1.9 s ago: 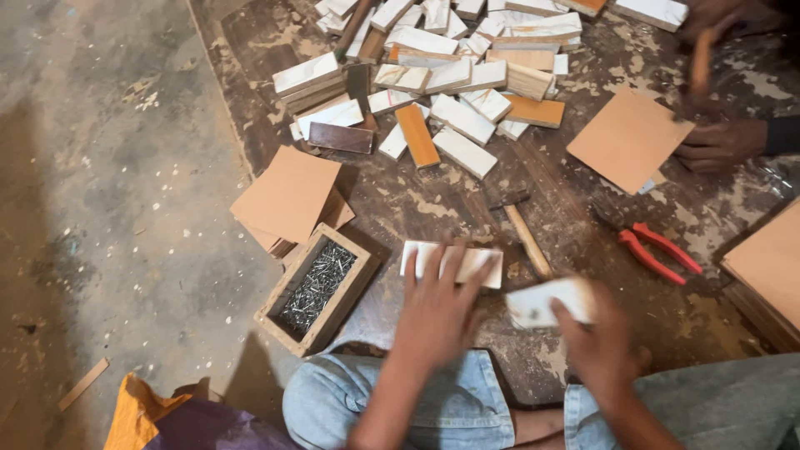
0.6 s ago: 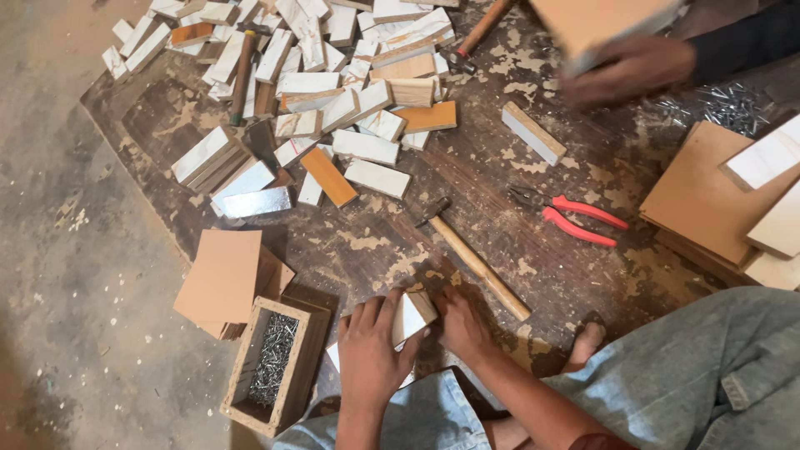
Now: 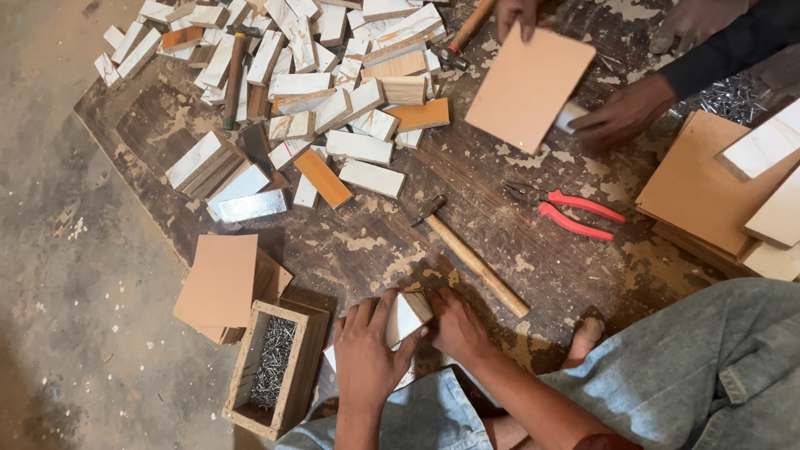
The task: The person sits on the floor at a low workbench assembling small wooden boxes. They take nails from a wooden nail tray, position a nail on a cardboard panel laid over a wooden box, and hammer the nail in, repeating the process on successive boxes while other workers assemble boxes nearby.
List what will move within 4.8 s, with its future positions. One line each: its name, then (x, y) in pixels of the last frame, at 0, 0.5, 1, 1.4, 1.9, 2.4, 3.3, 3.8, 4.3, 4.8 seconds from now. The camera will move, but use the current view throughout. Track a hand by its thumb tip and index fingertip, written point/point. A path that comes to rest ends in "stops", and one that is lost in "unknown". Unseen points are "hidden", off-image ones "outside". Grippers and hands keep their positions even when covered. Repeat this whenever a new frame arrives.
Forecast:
wooden box with tan panel: (378, 340) (374, 339) (373, 337) (371, 338) (372, 338) (375, 330) (373, 337) (375, 331) (393, 314) (396, 311)
left hand: (425, 331)/(391, 289) (427, 330)/(391, 287) (420, 329)/(387, 286) (420, 332)/(384, 289) (417, 329)/(386, 287) (423, 322)/(394, 278) (423, 328)/(413, 291) (424, 324)/(398, 278) (283, 318)/(273, 312) (269, 329)/(270, 336)
right hand: (430, 325)/(428, 291) (431, 325)/(431, 301) (416, 316)/(412, 285) (413, 318)/(411, 285) (418, 319)/(414, 282) (437, 320)/(421, 275) (432, 320)/(424, 286) (435, 317)/(418, 270) (446, 314)/(426, 293) (447, 314)/(431, 292)

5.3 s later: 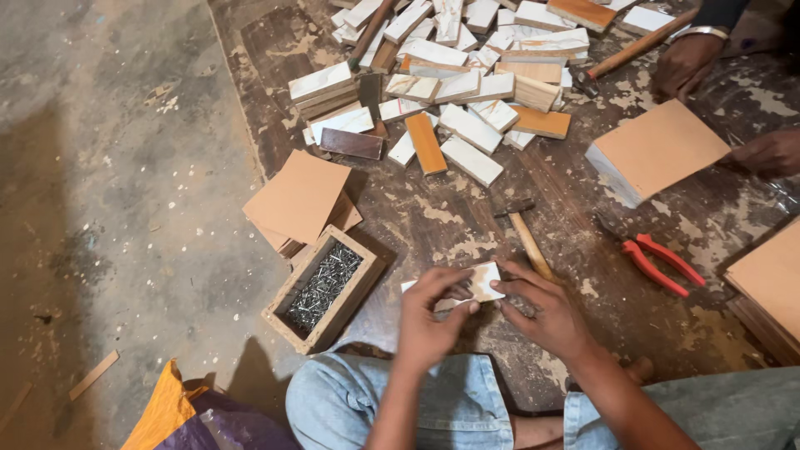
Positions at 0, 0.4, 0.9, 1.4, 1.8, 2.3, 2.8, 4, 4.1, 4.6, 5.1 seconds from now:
wooden-handled hammer: (530, 245) (530, 245) (530, 245) (539, 256) (572, 331) (567, 340) (576, 323) (523, 238) (532, 247) stops
wooden box with tan panel: (452, 289) (450, 293) (449, 292) (450, 291) (452, 291) (452, 290) (448, 288) (441, 302) (439, 300) (437, 305) (436, 307)
white marbled wooden block: hidden hidden hidden hidden hidden hidden hidden (487, 291) (484, 291) (472, 295) (469, 297)
left hand: (468, 302)/(467, 278) (484, 286)/(485, 279) (488, 288)/(488, 280) (491, 291)/(489, 273) (494, 292)/(485, 258) (494, 292)/(481, 255) (493, 303)/(473, 246) (486, 306)/(466, 260) (486, 306)/(466, 260) (488, 314)/(465, 265) (486, 315)/(461, 266)
right hand: (502, 307)/(495, 285) (500, 310)/(496, 293) (508, 300)/(507, 279) (544, 285)/(550, 275) (605, 401)/(601, 347) (599, 408)/(595, 350) (570, 388)/(582, 361) (489, 314)/(499, 254) (472, 316)/(480, 261) (470, 302)/(466, 273) (469, 307)/(465, 273)

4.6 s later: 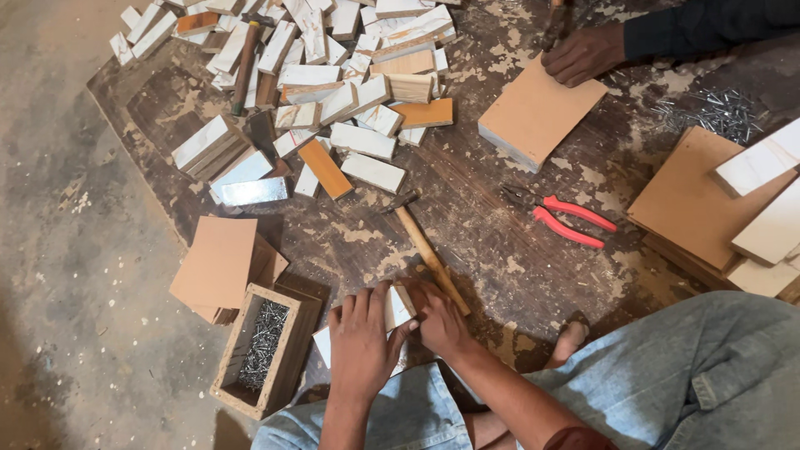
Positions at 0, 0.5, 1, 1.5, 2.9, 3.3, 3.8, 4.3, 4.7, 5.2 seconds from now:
wooden-handled hammer: (428, 252) (428, 252) (428, 252) (422, 246) (497, 325) (525, 336) (523, 309) (481, 313) (455, 266) (400, 328)
wooden box with tan panel: (365, 330) (364, 331) (364, 331) (372, 317) (387, 305) (386, 306) (387, 306) (389, 307) (371, 309) (412, 273)
white marbled wooden block: (406, 302) (405, 305) (406, 304) hidden hidden hidden hidden hidden (407, 287) (377, 297)
left hand: (417, 321)/(383, 280) (416, 323)/(380, 282) (415, 325)/(381, 282) (421, 315)/(390, 271) (429, 305)/(400, 263) (431, 305)/(399, 263) (431, 306)/(400, 264) (434, 306)/(400, 263) (414, 311)/(379, 270) (300, 320)/(289, 311)
right hand: (414, 306)/(401, 279) (416, 310)/(402, 279) (413, 305)/(402, 278) (453, 273)/(451, 242) (561, 379)/(542, 344) (587, 390)/(581, 337) (580, 376)/(566, 327) (551, 361)/(544, 314) (486, 300)/(487, 229) (412, 310)/(377, 261)

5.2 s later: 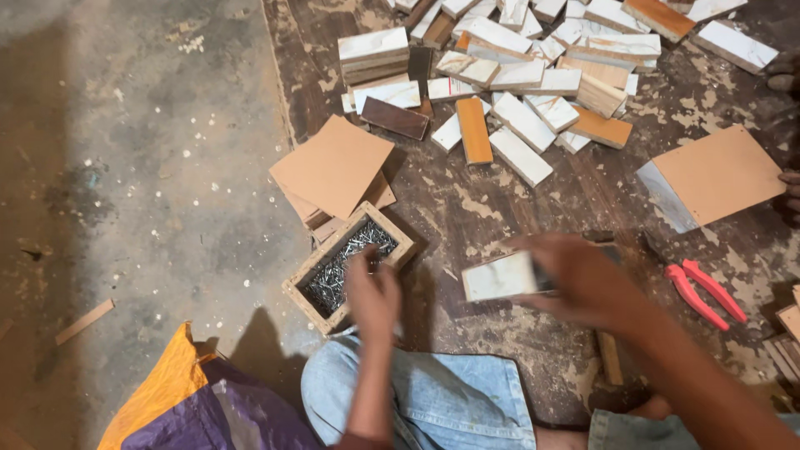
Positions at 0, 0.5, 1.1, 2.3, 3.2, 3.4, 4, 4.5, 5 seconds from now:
wooden-handled hammer: (605, 331) (605, 331) (633, 315) (544, 332) (524, 262) (493, 250) (503, 253) (555, 252) (615, 304)
white marbled wooden block: (499, 278) (471, 288) (471, 288) hidden (476, 283) (477, 286) stops
small steel nail: hidden hidden (462, 280) (483, 282) hidden hidden hidden hidden hidden
left hand: (386, 263)/(374, 249) (350, 260)/(347, 263) (462, 288)/(461, 268) (485, 285)/(468, 264) (487, 285)/(469, 260) (504, 310)/(470, 249) (511, 308)/(485, 257) (510, 310)/(492, 258) (500, 306)/(486, 258)
right hand: (522, 305)/(509, 244) (572, 271)/(602, 229) (623, 321)/(609, 318) (582, 403)/(574, 356) (527, 321)/(543, 269) (521, 300)/(524, 267) (532, 308)/(535, 280) (572, 318)/(583, 267) (654, 338)/(630, 298)

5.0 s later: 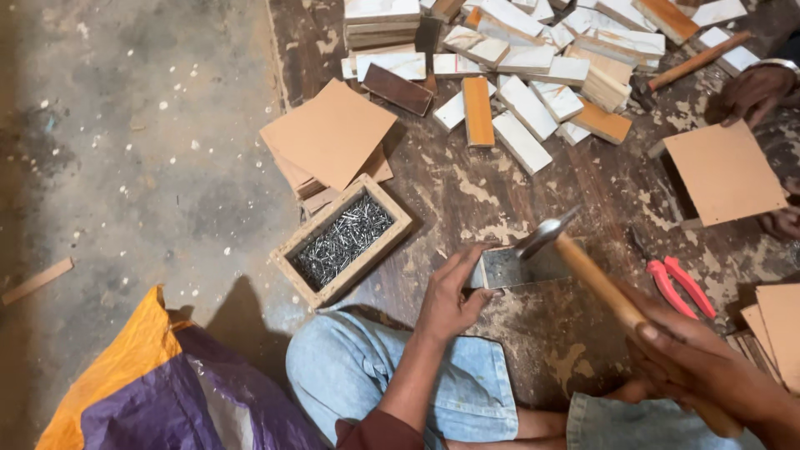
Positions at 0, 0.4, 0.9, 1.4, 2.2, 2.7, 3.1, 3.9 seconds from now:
wooden-handled hammer: (606, 294) (559, 325) (632, 348) (580, 308) (542, 325) (641, 264) (616, 285) (616, 285)
wooden box with tan panel: (532, 264) (531, 263) (531, 264) (531, 263) (534, 264) (525, 245) (501, 240) (490, 245)
white marbled wooden block: (476, 273) (475, 273) (474, 272) (477, 271) (478, 274) (490, 256) (515, 253) (497, 274)
left hand: (492, 290)/(482, 241) (497, 288)/(485, 241) (491, 284)/(482, 238) (491, 290)/(482, 244) (489, 292)/(485, 244) (487, 278)/(477, 234) (516, 270)/(515, 223) (464, 274)/(468, 252)
right hand: (636, 328)/(614, 290) (594, 402)/(592, 344) (594, 391)/(599, 345) (605, 387)/(614, 338) (569, 390)/(570, 344) (635, 311)/(655, 271) (546, 267)/(529, 264) (521, 283)/(541, 263)

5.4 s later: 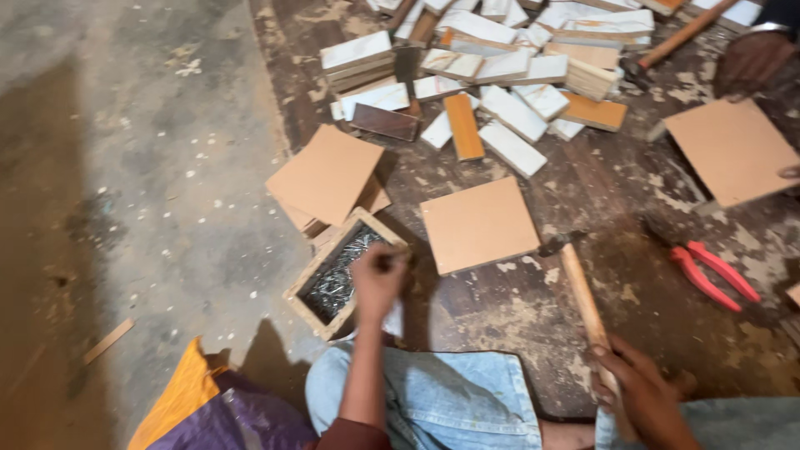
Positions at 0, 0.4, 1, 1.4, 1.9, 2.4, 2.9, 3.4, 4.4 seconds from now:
wooden-handled hammer: (585, 306) (576, 320) (553, 320) (552, 323) (531, 308) (509, 304) (524, 311) (529, 286) (578, 294)
small steel nail: hidden (466, 240) (459, 263) (468, 264) (469, 262) (468, 263) hidden hidden hidden
small steel nail: hidden hidden (474, 235) (474, 235) (474, 235) (474, 235) (474, 235) (474, 235) (527, 244)
left hand: (404, 255)/(400, 254) (463, 240)/(460, 236) (452, 267)/(457, 260) (463, 267)/(466, 260) (464, 267)/(458, 238) (472, 268)/(448, 227) (453, 271)/(456, 254) (459, 270)/(455, 255) (513, 256)/(518, 246)
right hand: (598, 353)/(583, 340) (583, 362)/(575, 361) (564, 371)/(554, 356) (560, 370)/(553, 356) (553, 354)/(555, 323) (541, 355)/(545, 325) (537, 348)/(543, 313) (552, 340)/(554, 309) (587, 348)/(585, 325)

